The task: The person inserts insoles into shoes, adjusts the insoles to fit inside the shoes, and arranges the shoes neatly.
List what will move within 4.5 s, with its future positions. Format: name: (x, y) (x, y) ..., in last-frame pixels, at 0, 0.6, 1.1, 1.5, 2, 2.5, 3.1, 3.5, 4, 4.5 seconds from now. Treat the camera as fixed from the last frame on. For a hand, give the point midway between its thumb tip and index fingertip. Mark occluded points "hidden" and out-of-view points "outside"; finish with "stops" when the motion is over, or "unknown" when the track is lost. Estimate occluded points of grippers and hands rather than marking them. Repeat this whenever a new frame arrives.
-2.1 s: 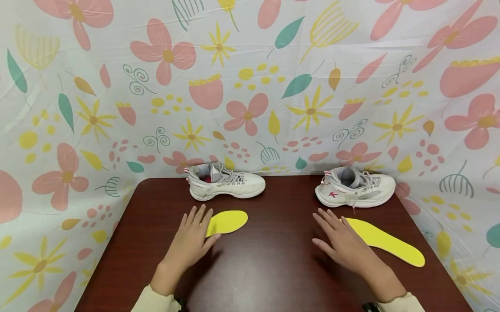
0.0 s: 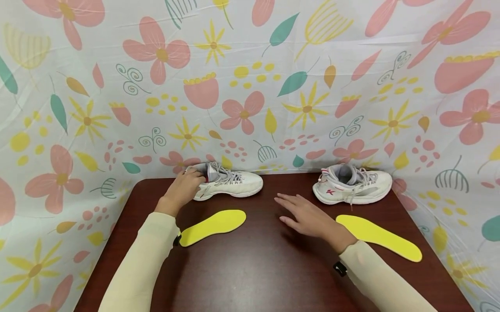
white sneaker: (223, 183) (226, 185) (234, 188) (241, 192) (257, 195) (262, 202) (263, 205) (266, 217) stops
left hand: (210, 185) (217, 187) (229, 191) (239, 196) (265, 204) (282, 212) (287, 221) (271, 207) (263, 207) (269, 207)
right hand: (285, 209) (282, 205) (281, 202) (279, 201) (277, 198) (283, 198) (282, 203) (283, 204) stops

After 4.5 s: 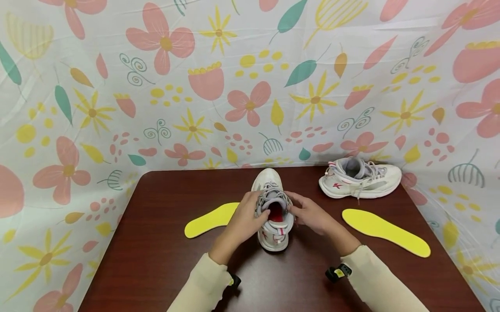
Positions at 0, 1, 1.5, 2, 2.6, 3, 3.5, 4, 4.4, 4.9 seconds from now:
left hand: (274, 201) (275, 195) (270, 184) (275, 191) (269, 181) (272, 181) (272, 195) (270, 199) stops
right hand: (292, 200) (292, 200) (291, 201) (289, 202) (288, 204) (289, 199) (282, 194) (285, 192) (276, 185) (267, 190)

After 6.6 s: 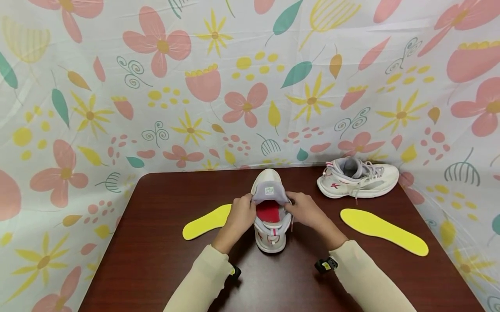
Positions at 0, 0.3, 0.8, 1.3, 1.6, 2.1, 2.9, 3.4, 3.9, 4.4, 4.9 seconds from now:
left hand: (264, 200) (265, 203) (268, 202) (258, 197) (243, 197) (229, 206) (225, 216) (222, 219) (221, 212) (222, 206) (240, 199)
right hand: (291, 199) (290, 199) (289, 200) (292, 200) (301, 202) (313, 207) (319, 216) (322, 213) (322, 206) (320, 196) (301, 199)

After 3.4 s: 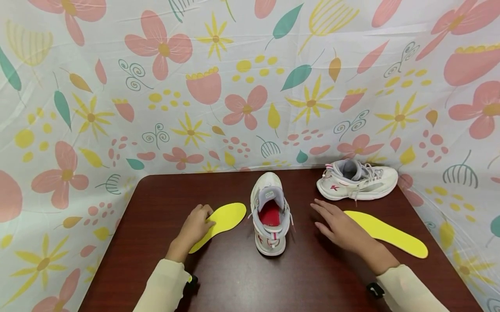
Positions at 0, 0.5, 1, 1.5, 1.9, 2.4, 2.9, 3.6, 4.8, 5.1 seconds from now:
yellow insole: (218, 223) (214, 218) (221, 209) hidden (270, 201) (272, 198) (273, 211) (277, 202) (304, 193) (307, 195)
left hand: (222, 220) (221, 213) (222, 207) (241, 201) (261, 199) (264, 194) (254, 178) (265, 189) (269, 182) (278, 189)
right hand: (321, 215) (321, 208) (320, 198) (301, 201) (282, 208) (284, 213) (290, 219) (286, 199) (303, 190) (308, 193)

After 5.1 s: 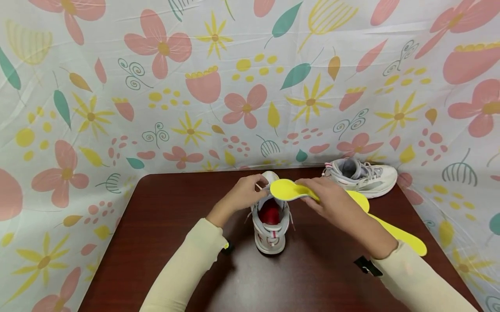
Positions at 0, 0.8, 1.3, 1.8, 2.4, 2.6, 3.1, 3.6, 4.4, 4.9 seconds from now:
yellow insole: (305, 192) (295, 206) (286, 205) (310, 199) (281, 206) (286, 207) (282, 209) (277, 208) stops
right hand: (308, 191) (304, 209) (299, 208) (285, 204) (293, 206) (310, 214) (307, 210) (296, 209) (291, 216) (288, 210)

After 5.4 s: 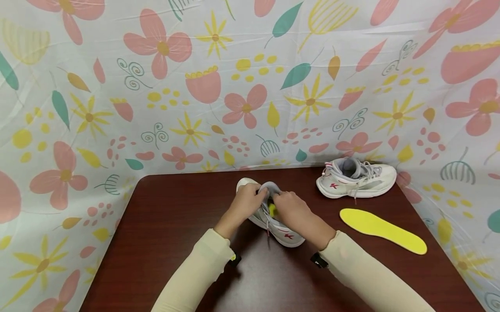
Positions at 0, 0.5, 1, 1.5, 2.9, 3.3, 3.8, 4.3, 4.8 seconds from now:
white sneaker: (270, 216) (269, 216) (269, 214) (263, 208) (263, 212) (267, 214) stops
yellow insole: (273, 210) (275, 211) (278, 213) (277, 205) (274, 208) (274, 217) (275, 218) (274, 221) (271, 219)
left hand: (272, 195) (271, 195) (269, 194) (270, 188) (273, 186) (278, 190) (279, 190) (267, 210) (266, 209)
right hand: (283, 210) (289, 214) (301, 204) (294, 191) (288, 196) (296, 197) (295, 204) (296, 209) (293, 212)

